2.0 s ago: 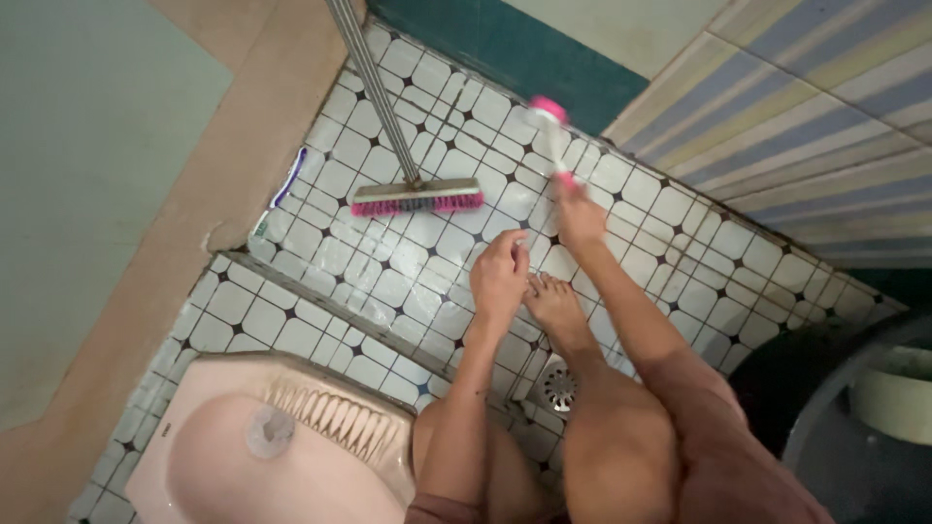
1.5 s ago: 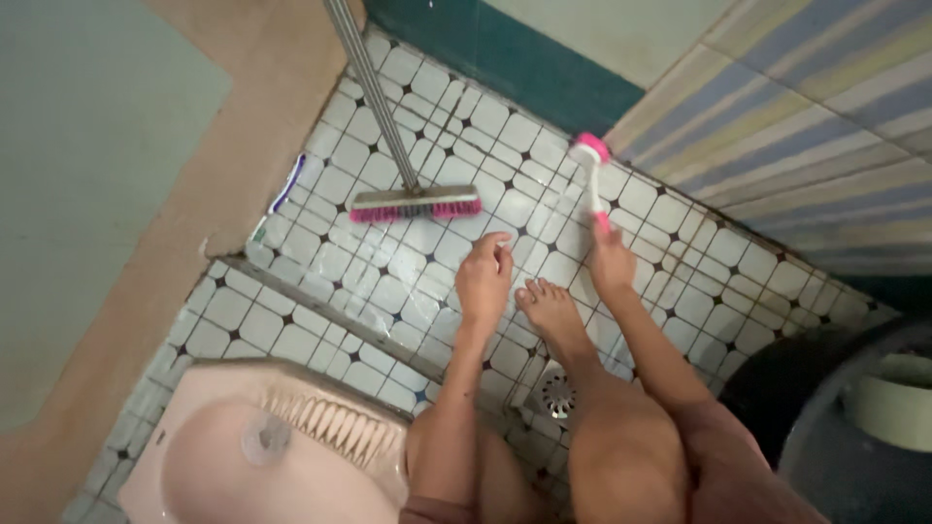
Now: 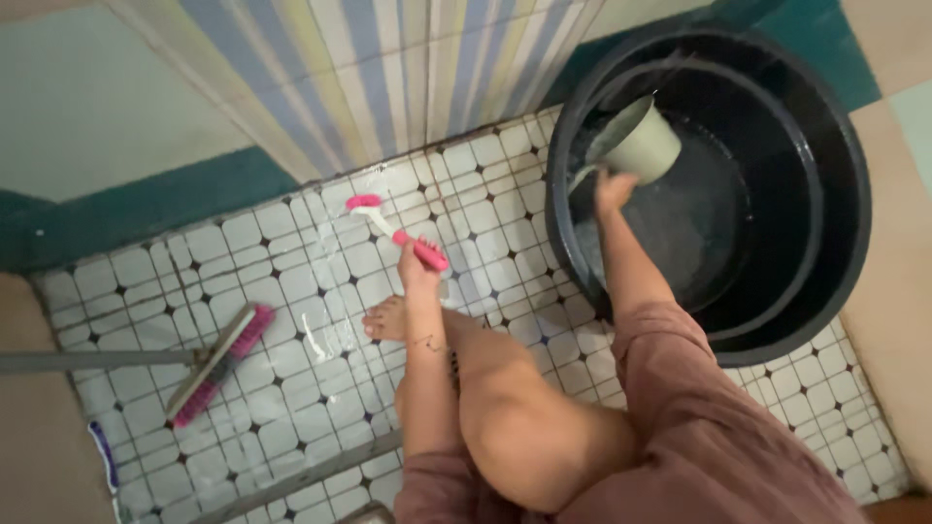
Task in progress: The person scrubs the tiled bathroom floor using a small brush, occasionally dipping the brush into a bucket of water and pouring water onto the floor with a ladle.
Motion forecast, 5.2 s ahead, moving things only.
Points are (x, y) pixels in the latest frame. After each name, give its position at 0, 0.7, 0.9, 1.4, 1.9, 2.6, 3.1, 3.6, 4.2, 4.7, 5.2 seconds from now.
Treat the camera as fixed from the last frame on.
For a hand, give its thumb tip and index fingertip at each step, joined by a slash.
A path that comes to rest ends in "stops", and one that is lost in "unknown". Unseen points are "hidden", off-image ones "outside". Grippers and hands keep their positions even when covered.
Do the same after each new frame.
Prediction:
pink and white hand brush: (390, 230) (386, 231) (386, 232) (384, 237) (351, 247) (316, 285) (304, 305) (350, 270) (364, 259) stops
pale green plastic ladle: (636, 143) (681, 182) (624, 166) (623, 159) (431, 149) (308, 204) (166, 241) (449, 153) (649, 197) (641, 158) (641, 158)
left hand: (408, 233)/(419, 234) (399, 237)/(410, 239) (398, 234)/(405, 236) (395, 232)/(403, 231) (366, 248)/(371, 242) (321, 286)/(334, 276) (312, 311)/(323, 298) (348, 268)/(355, 264) (364, 260)/(370, 255) (368, 257)/(381, 253) (387, 268)/(394, 257)
right hand: (594, 155)/(609, 155) (617, 196)/(639, 192) (582, 204)/(595, 200) (647, 183)/(620, 185) (420, 111)/(418, 122) (246, 182)/(251, 181) (145, 235)/(150, 237) (485, 259)/(471, 225) (612, 220)/(613, 221) (625, 182)/(654, 158) (368, 284)/(376, 265)

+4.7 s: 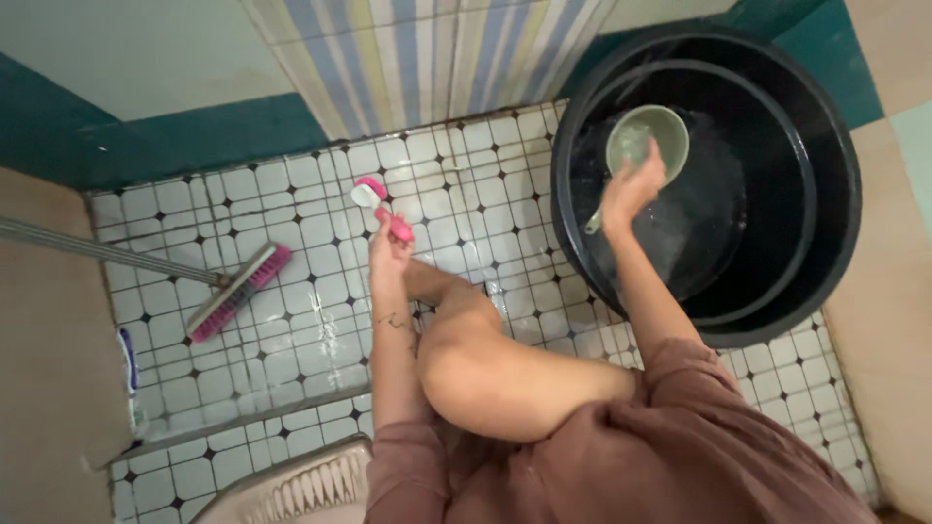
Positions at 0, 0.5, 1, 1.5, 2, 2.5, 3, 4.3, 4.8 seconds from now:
pink and white hand brush: (382, 211) (379, 208) (348, 163) (331, 170) (171, 200) (92, 211) (108, 248) (211, 180) (268, 171)
left hand: (383, 210)/(395, 210) (399, 222)/(406, 214) (329, 246)/(329, 236) (304, 276)/(301, 268) (280, 287)/(280, 277) (250, 335)/(245, 325) (256, 319)/(247, 308) (241, 332)/(239, 323) (248, 312)/(241, 302)
right hand: (625, 161)/(652, 140) (380, 235)/(389, 219) (382, 173)/(373, 171) (371, 189)/(355, 178) (207, 204)/(196, 197) (119, 206)/(129, 203) (123, 243)/(134, 238) (232, 179)/(243, 178) (292, 169)/(292, 163)

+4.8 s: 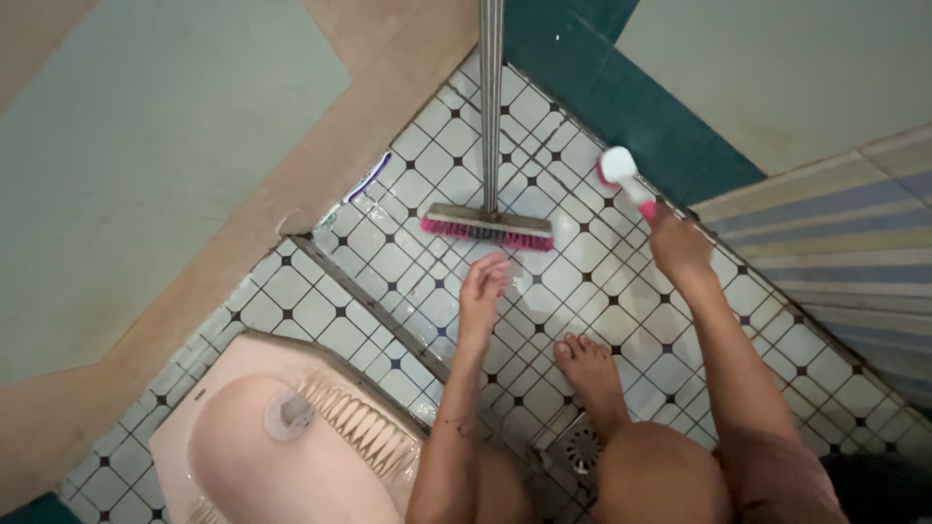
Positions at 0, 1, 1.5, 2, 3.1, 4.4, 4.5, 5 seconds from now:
pink and white hand brush: (635, 191) (525, 144) (561, 165) (496, 229) (412, 284) (446, 131) (407, 179) (417, 165)
long-handled broom with pink bristles: (489, 223) (490, 229) (394, 283) hidden outside stops
left hand: (497, 275)/(499, 258) (505, 83)/(468, 61) (234, 227)/(229, 207) unknown
right hand: (656, 214)/(657, 207) (524, 157)/(520, 133) (569, 183)/(566, 163) (546, 252)/(530, 215) (433, 293)/(422, 268) (434, 164)/(439, 159) (412, 197)/(418, 195) (413, 190)/(421, 189)

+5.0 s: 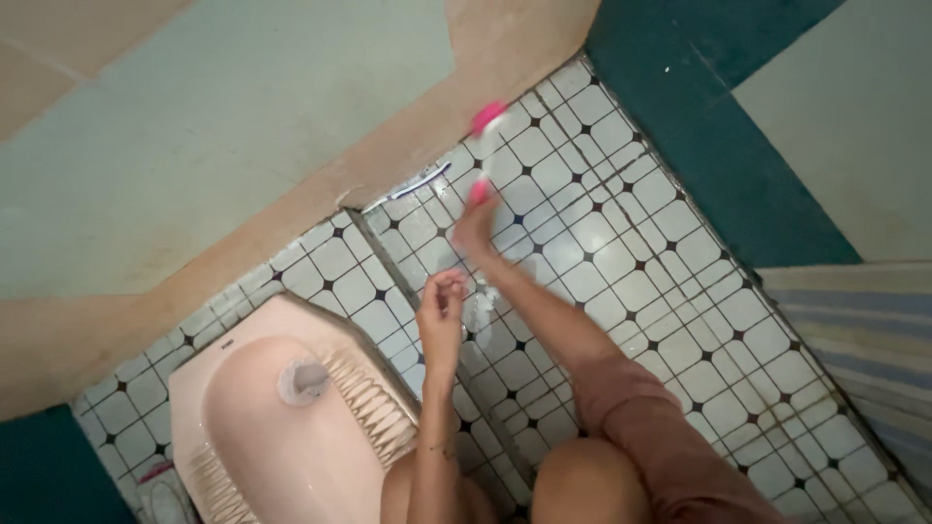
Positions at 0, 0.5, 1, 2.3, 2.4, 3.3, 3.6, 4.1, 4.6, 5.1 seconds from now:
pink and white hand brush: (485, 163) (492, 159) (533, 122) (532, 130) (564, 91) (538, 123) (527, 145) (561, 104) (571, 91) (586, 77)
left hand: (457, 283)/(456, 274) (453, 278)/(455, 270) (435, 273)/(438, 263) (408, 213)/(411, 209) (384, 212)/(387, 207) (391, 258)/(394, 243) (381, 259)/(381, 243) (464, 166)/(461, 150) (510, 183)/(494, 177) (500, 193)/(474, 187)
right hand: (475, 187)/(482, 186) (488, 183)/(495, 179) (497, 164)/(498, 162) (516, 170)/(518, 168) (540, 149)/(530, 157) (552, 147)/(529, 162) (538, 164)/(535, 177) (592, 111)/(597, 118) (595, 106)/(599, 106) (611, 99)/(616, 93)

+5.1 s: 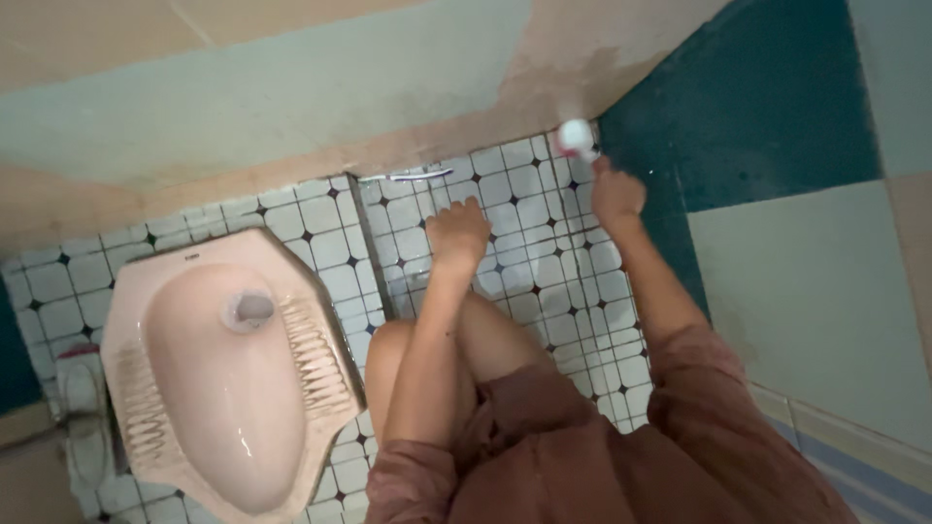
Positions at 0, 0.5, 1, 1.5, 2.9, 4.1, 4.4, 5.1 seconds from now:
pink and white hand brush: (588, 154) (606, 157) (542, 169) (562, 167) (560, 150) (557, 143) (432, 177) (400, 185)
left hand: (489, 227)/(470, 213) (472, 238)/(455, 221) (458, 248)/(443, 235) (453, 248)/(441, 237) (464, 240)/(453, 227) (469, 245)/(466, 244) (469, 249)/(466, 247) (453, 246)/(452, 245)
right hand: (600, 181)/(605, 177) (616, 186)/(620, 180) (538, 192)/(540, 185) (577, 189)/(581, 188) (571, 157)/(574, 152) (572, 151)/(578, 139) (472, 181)/(472, 178) (439, 182)/(432, 183)

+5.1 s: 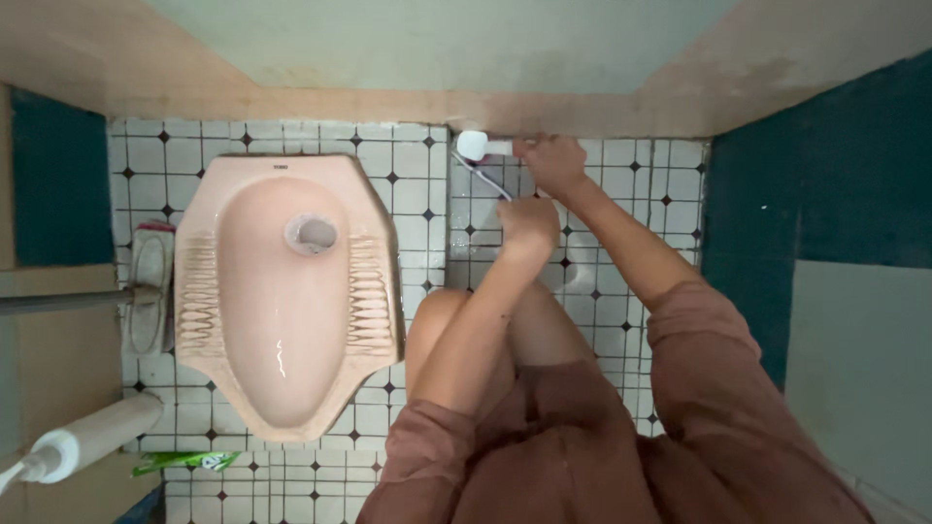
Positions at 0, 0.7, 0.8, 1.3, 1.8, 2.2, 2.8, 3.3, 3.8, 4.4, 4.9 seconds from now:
pink and white hand brush: (499, 147) (536, 150) (610, 155) (557, 156) (639, 177) (580, 172) (575, 165) (571, 177) (581, 172) (595, 172) (628, 172)
left hand: (539, 222)/(538, 221) (517, 219)/(513, 217) (522, 224)/(512, 217) (556, 203)/(552, 204) (534, 205)/(517, 194) (527, 204)/(509, 193) (537, 204)/(518, 191) (546, 199)/(528, 187) (556, 204)/(534, 190) (565, 205)/(547, 186) (574, 202)/(554, 183)
right hand: (540, 155)/(531, 154) (567, 163)/(566, 160) (635, 165)/(637, 160) (592, 168)/(592, 163) (617, 196)/(620, 194) (570, 182)/(560, 186) (566, 166)/(561, 174) (548, 180)/(564, 180) (562, 182)/(570, 182) (569, 184)/(570, 187) (588, 173)/(583, 179)

